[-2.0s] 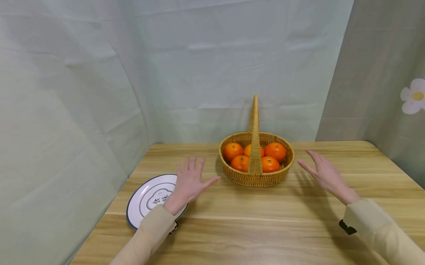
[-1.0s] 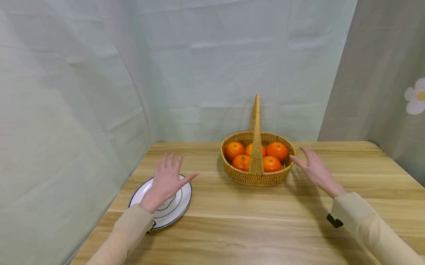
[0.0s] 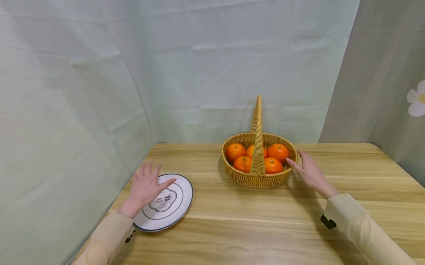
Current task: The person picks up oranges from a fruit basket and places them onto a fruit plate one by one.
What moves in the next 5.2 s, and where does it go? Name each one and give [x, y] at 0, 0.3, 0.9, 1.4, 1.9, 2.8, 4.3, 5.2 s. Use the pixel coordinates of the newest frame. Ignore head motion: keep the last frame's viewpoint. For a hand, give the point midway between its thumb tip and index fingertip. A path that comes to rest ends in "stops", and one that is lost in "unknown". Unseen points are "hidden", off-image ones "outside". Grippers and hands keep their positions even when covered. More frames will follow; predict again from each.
white plate with blue rim: [161, 202] [161, 202] [161, 202] [161, 202] [161, 202] [161, 203] [171, 203] [180, 204]
left hand: [159, 173] [154, 176] [149, 184] [144, 186] [138, 188] [138, 189] [150, 186] [158, 187]

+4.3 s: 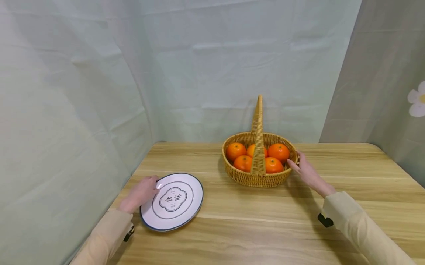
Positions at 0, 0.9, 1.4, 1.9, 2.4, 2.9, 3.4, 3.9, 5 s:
white plate with blue rim: [171, 202] [180, 203] [185, 204] [189, 205] [196, 207] [203, 209] [211, 210] [218, 211] [231, 212]
left hand: [150, 185] [158, 185] [164, 187] [169, 187] [175, 188] [182, 190] [189, 191] [194, 191] [204, 193]

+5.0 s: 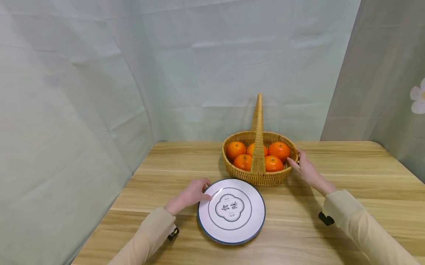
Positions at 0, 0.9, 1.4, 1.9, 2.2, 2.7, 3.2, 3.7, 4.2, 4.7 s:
white plate with blue rim: [231, 211] [243, 216] [249, 216] [253, 217] [256, 217] [258, 218] [261, 218] [263, 219] stops
left hand: [205, 193] [215, 193] [220, 194] [223, 195] [225, 196] [227, 196] stops

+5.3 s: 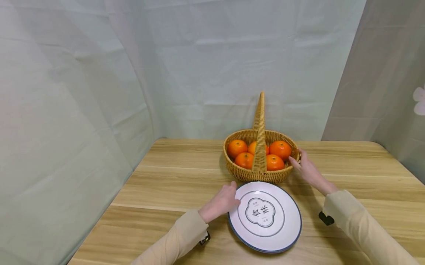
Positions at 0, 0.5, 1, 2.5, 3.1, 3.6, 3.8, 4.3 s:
right hand: [288, 153] [288, 153] [288, 153] [292, 148] [290, 146] [287, 146] [284, 146] [280, 145]

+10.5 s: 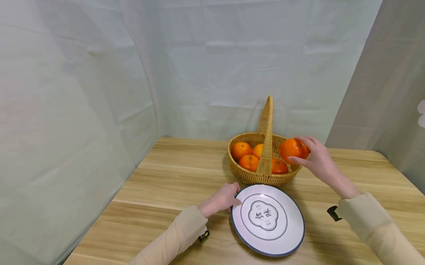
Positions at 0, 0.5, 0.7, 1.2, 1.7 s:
orange: [294, 151] [296, 154] [296, 156] [291, 162] [283, 170]
right hand: [286, 150] [289, 155] [289, 157] [284, 163] [276, 172]

